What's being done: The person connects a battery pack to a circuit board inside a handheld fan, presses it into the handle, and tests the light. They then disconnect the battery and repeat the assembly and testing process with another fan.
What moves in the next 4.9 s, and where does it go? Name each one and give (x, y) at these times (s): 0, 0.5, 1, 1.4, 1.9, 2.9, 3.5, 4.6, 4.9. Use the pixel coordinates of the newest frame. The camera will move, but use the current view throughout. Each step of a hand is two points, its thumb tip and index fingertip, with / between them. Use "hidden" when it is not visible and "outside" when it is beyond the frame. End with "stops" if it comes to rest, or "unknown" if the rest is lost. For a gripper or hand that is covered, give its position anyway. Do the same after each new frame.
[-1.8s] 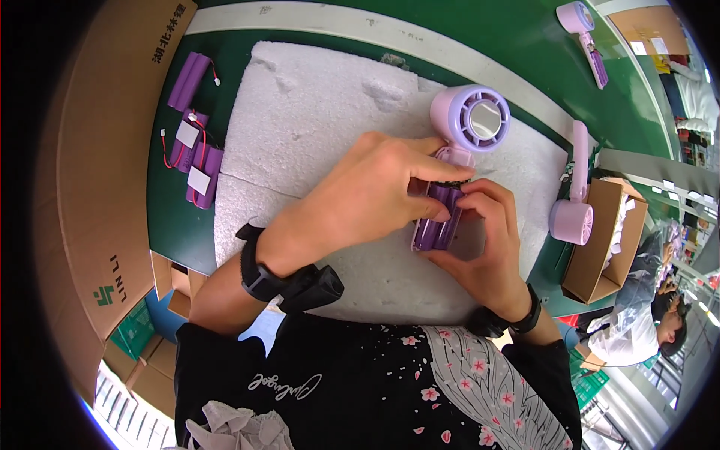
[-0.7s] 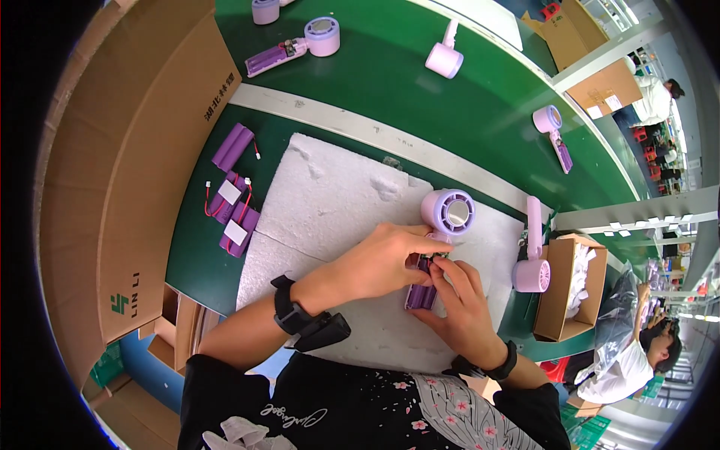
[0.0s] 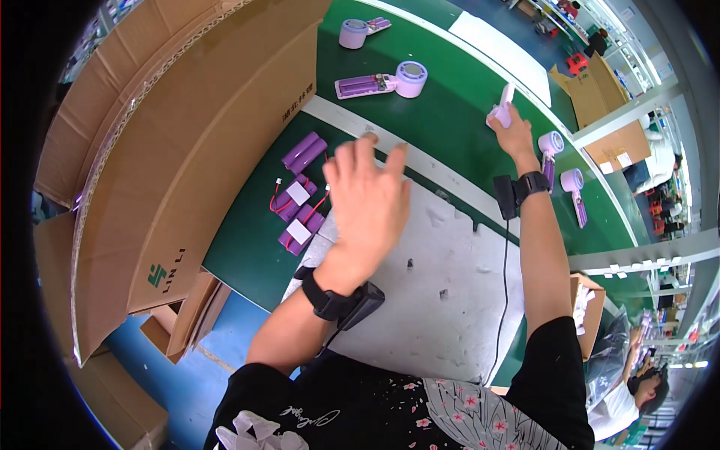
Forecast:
lilac handheld fan: (503, 109) (478, 196) (454, 291) (464, 287) (466, 283) (471, 286) stops
purple battery pack: (302, 229) (315, 221) (461, 301) (497, 297) (479, 308) (461, 330) (467, 329) (506, 316) (503, 313)
small green circuit board: hidden hidden (451, 285) (451, 285) (438, 292) (448, 291) (452, 300) (449, 297) (446, 297)
left hand: (396, 178)/(401, 148) (323, 202)/(322, 187) (446, 266)/(456, 247) (449, 288)/(464, 259) (426, 313)/(437, 294) (429, 309)/(447, 311) (437, 314)/(454, 306) stops
right hand: (488, 118)/(513, 102) (474, 226)/(498, 179) (470, 292)/(462, 277) (464, 309)/(468, 293) (459, 311)/(473, 295) (450, 328)/(456, 309) (451, 322)/(460, 308) (470, 314)/(486, 302) (466, 313)/(490, 295)

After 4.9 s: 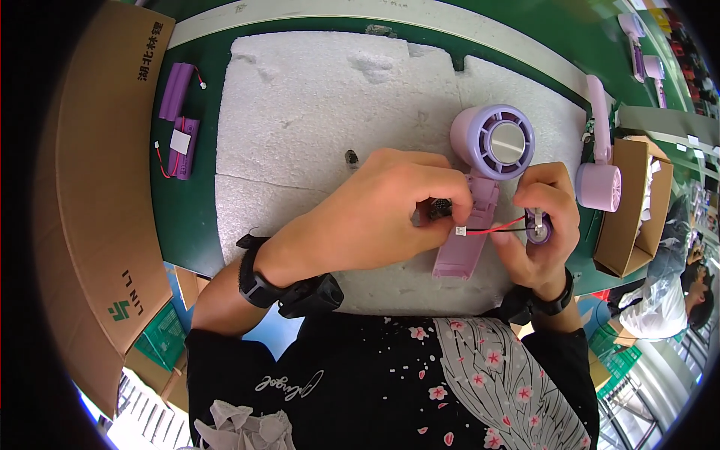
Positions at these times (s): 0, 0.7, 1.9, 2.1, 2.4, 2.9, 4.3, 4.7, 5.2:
purple battery pack: (538, 226) (532, 225) (531, 209) (528, 209) (524, 211) (521, 223) stops
small green circuit board: (439, 208) (427, 203) (434, 199) (434, 198) (443, 201) (448, 204) (479, 203) (485, 198) (486, 200)
left hand: (438, 227)/(452, 217) (462, 224)/(444, 215) (466, 218)/(464, 206) (464, 218)/(464, 208) (447, 223)/(460, 206) (437, 230)/(476, 202) (445, 214)/(483, 189) (446, 211)/(473, 191) (448, 208)/(473, 196)
right hand: (483, 220)/(514, 193) (476, 232)/(499, 213) (474, 228)/(488, 206) (477, 223)/(488, 207) (476, 221)/(480, 209) (477, 224)/(480, 214) (470, 218)/(493, 185) stops

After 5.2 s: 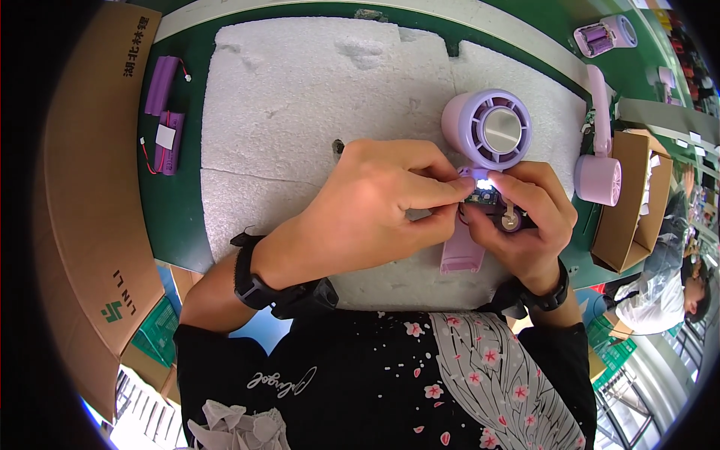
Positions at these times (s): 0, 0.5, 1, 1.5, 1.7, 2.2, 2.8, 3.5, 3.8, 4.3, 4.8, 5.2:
lilac handheld fan: (477, 166) (477, 167) (481, 166) (481, 167) (482, 167) (481, 167) (481, 167) (480, 167) (476, 167) (463, 142) (461, 145) (454, 146)
purple battery pack: (512, 215) (512, 214) (518, 216) (516, 222) (518, 220) (514, 223) (513, 223) (514, 218) (515, 206) (503, 205) (492, 200) (488, 201)
small green circuit board: (481, 192) (482, 190) (475, 188) (471, 200) (472, 196) (469, 195) (468, 192) (477, 191) (470, 195) (455, 165) (453, 169) (448, 171)
left hand: (442, 200)/(468, 188) (439, 194)/(468, 182) (446, 210)/(473, 178) (445, 209)/(474, 179) (446, 208)/(475, 179) (446, 205)/(470, 178) (449, 204)/(467, 177) (454, 193)/(479, 177) (449, 194)/(485, 186) (432, 179)/(469, 160) (440, 178)/(467, 162) (431, 181)/(459, 163)
right hand: (467, 212)/(489, 176) (464, 204)/(490, 172) (478, 200)/(496, 184) (470, 207)/(490, 189) (472, 205)/(493, 188) (472, 204)/(488, 190) (475, 203)/(489, 189) (475, 195)/(494, 184) (474, 209)/(490, 179) (508, 220)/(512, 188) (508, 217)/(513, 211) (504, 215)/(510, 208)

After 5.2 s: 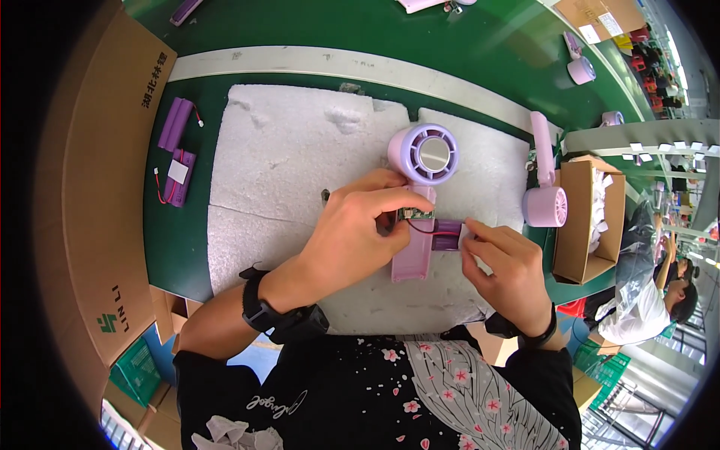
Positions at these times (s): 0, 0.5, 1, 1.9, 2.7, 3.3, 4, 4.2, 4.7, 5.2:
lilac handheld fan: (420, 191) (416, 187) (429, 193) (437, 190) (425, 189) (424, 185) (425, 186) (426, 187) stops
lilac handheld fan: (425, 4) (425, 4) (425, 4) (478, 27) (509, 151) stops
purple battery pack: (451, 235) (448, 233) (461, 235) (461, 235) (461, 235) (452, 279) (442, 294) (428, 288) (421, 271) (424, 264)
small green circuit board: (415, 213) (411, 209) (421, 217) (432, 211) (420, 211) (424, 210) (427, 212) (428, 213) hidden hidden
left hand: (401, 222)/(424, 205) (395, 223)/(420, 203) (409, 226)/(433, 211) (420, 220)/(445, 206) (404, 218)/(433, 200) (405, 219)/(431, 197) (412, 225)/(433, 200) stops
right hand: (468, 248)/(472, 241) (464, 251)/(468, 241) (624, 216)/(624, 219) (494, 49)/(474, 15) (481, 254)/(474, 217) (462, 275)/(450, 210) (448, 328)/(423, 258) (438, 308)/(418, 261) (434, 290)/(419, 247) (435, 290)/(429, 248)

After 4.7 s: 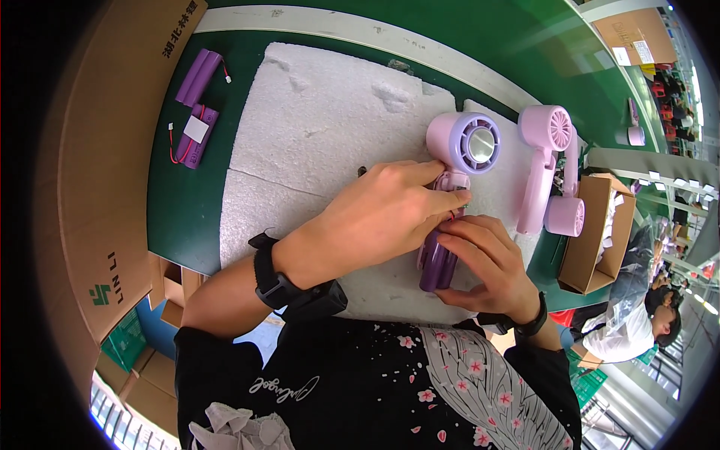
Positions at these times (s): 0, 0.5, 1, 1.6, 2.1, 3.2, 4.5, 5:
purple battery pack: (439, 261) (441, 254) (445, 248) (451, 248) (448, 245) (445, 241) (451, 251) (447, 246)
left hand: (433, 212)/(464, 192) (437, 214)/(459, 193) (436, 214)/(461, 192) (433, 216)/(465, 195) (433, 216)/(466, 197) (440, 235)/(465, 196) unknown
right hand: (444, 281)/(441, 237) (445, 281)/(449, 239) (452, 276)/(454, 239) (454, 278)/(462, 248) (453, 275)/(457, 243) (440, 266)/(463, 225) (440, 275)/(463, 214) (441, 279)/(465, 212)

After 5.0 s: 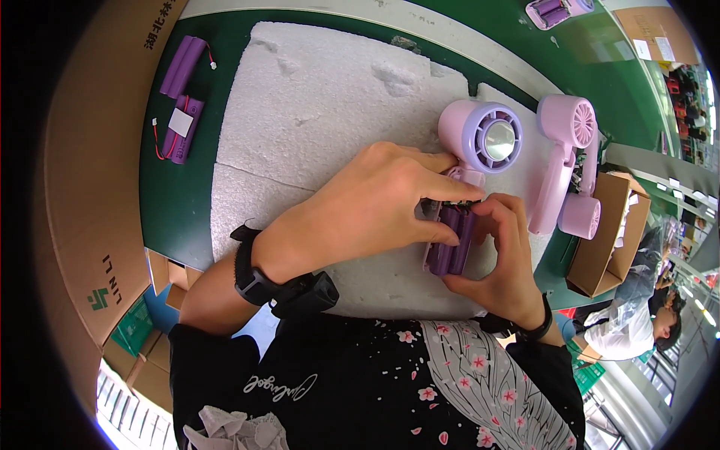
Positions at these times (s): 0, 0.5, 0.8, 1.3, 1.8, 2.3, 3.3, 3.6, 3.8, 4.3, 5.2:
lilac handheld fan: (468, 175) (472, 175) (473, 173) (470, 169) (465, 173) (459, 174) outside stops
lilac handheld fan: (561, 154) (561, 154) (561, 154) (561, 154) (561, 154) (561, 154) (551, 150) (514, 167) (498, 157) (488, 156) (580, 182)
purple battery pack: (451, 241) (454, 242) (455, 240) (451, 231) (444, 233) (439, 234) outside stops
purple battery pack: (181, 129) (181, 129) (181, 129) (181, 129) (181, 129) (181, 129) (181, 129) (186, 134) (189, 137) (183, 138) (431, 174)
left hand: (441, 239)/(475, 192) (444, 239)/(476, 192) (449, 238)/(473, 198) (443, 231)/(475, 189) (441, 230)/(474, 189) (436, 229)/(469, 191) (400, 119)/(409, 76) (260, 89)/(246, 45) (180, 135)/(165, 108) (149, 137)/(143, 120) (474, 119)/(484, 114)
right hand: (444, 272)/(473, 206) (443, 269)/(473, 207) (442, 270)/(471, 209) (439, 264)/(471, 198) (463, 219)/(466, 206) (457, 232)/(457, 215) (532, 176)/(570, 132) (508, 181)/(537, 130) (490, 175)/(511, 130) (476, 174)/(495, 139) (580, 158)/(592, 125)

